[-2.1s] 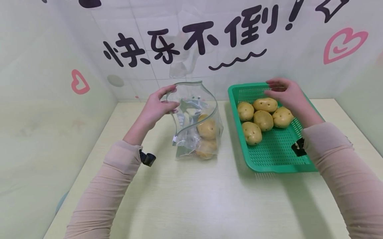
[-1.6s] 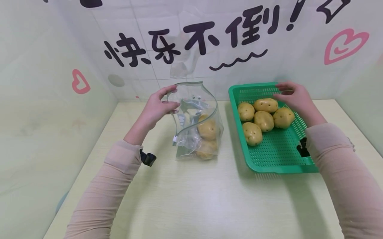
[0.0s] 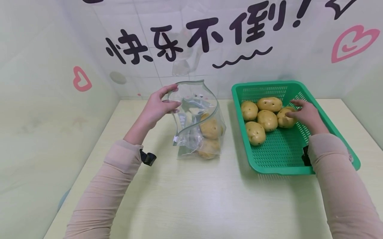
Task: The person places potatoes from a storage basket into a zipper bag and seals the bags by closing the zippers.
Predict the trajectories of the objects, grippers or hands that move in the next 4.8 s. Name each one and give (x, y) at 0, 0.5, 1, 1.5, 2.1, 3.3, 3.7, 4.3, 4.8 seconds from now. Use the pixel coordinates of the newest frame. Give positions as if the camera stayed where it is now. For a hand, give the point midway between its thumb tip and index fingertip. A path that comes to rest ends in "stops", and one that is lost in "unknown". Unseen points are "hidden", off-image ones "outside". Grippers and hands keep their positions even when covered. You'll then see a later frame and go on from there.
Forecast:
yellow potato: (287, 118) (287, 118) (287, 118) (287, 118) (287, 120) (288, 120) (289, 114) (286, 102) (275, 95)
right hand: (283, 106) (283, 108) (282, 111) (283, 112) (280, 112) (282, 113) (284, 107) (283, 94) (272, 87)

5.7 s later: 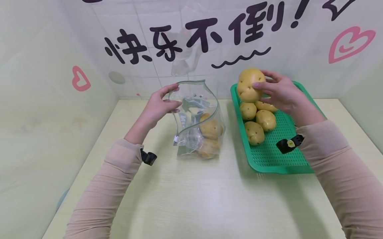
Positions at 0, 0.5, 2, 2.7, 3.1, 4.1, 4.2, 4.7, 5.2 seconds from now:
yellow potato: (251, 85) (234, 81) (205, 85) (208, 92) (208, 139) stops
right hand: (249, 76) (230, 73) (203, 79) (205, 85) (207, 84) (241, 82) (243, 82) (249, 86) (255, 91)

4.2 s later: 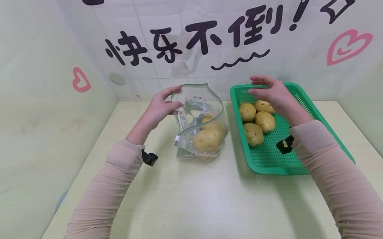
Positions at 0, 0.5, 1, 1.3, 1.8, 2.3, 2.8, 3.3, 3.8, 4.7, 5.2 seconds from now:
yellow potato: (265, 121) (265, 121) (265, 121) (265, 121) (265, 121) (265, 121) (265, 121) (265, 121) (265, 121) (266, 121) (271, 114)
right hand: (243, 84) (249, 87) (254, 93) (257, 96) (259, 104) (260, 110) (261, 114) (262, 115) (261, 117) (262, 117) (268, 109)

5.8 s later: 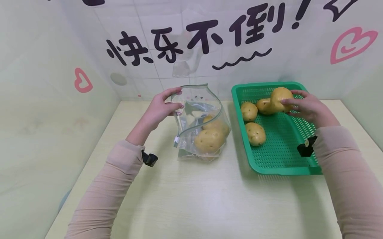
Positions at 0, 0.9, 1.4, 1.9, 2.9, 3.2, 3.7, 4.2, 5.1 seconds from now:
yellow potato: (282, 100) (267, 86) (247, 80) (230, 79) (207, 88) (208, 91) (208, 98) (196, 124) (196, 124)
right hand: (280, 94) (265, 81) (245, 77) (228, 76) (207, 84) (207, 87) (206, 93) (210, 90) (238, 94)

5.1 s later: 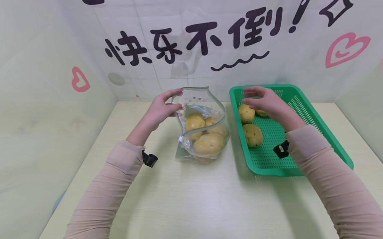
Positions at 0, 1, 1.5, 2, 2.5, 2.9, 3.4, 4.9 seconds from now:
yellow potato: (253, 135) (253, 135) (253, 135) (253, 135) (253, 135) (253, 135) (253, 135) (262, 105)
right hand: (237, 95) (247, 112) (246, 121) (245, 125) (245, 127) (245, 128) (245, 129) (256, 100)

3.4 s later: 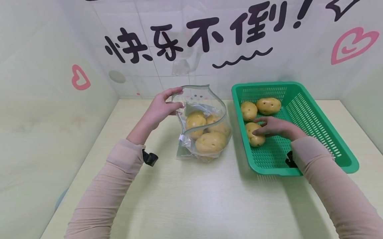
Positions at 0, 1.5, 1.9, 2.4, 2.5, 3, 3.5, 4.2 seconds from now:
yellow potato: (256, 134) (264, 104) (267, 89) (257, 80) (253, 79) (237, 77) (220, 82) (209, 92)
right hand: (248, 128) (259, 98) (262, 82) (252, 74) (249, 73) (233, 72) (218, 77) (204, 84)

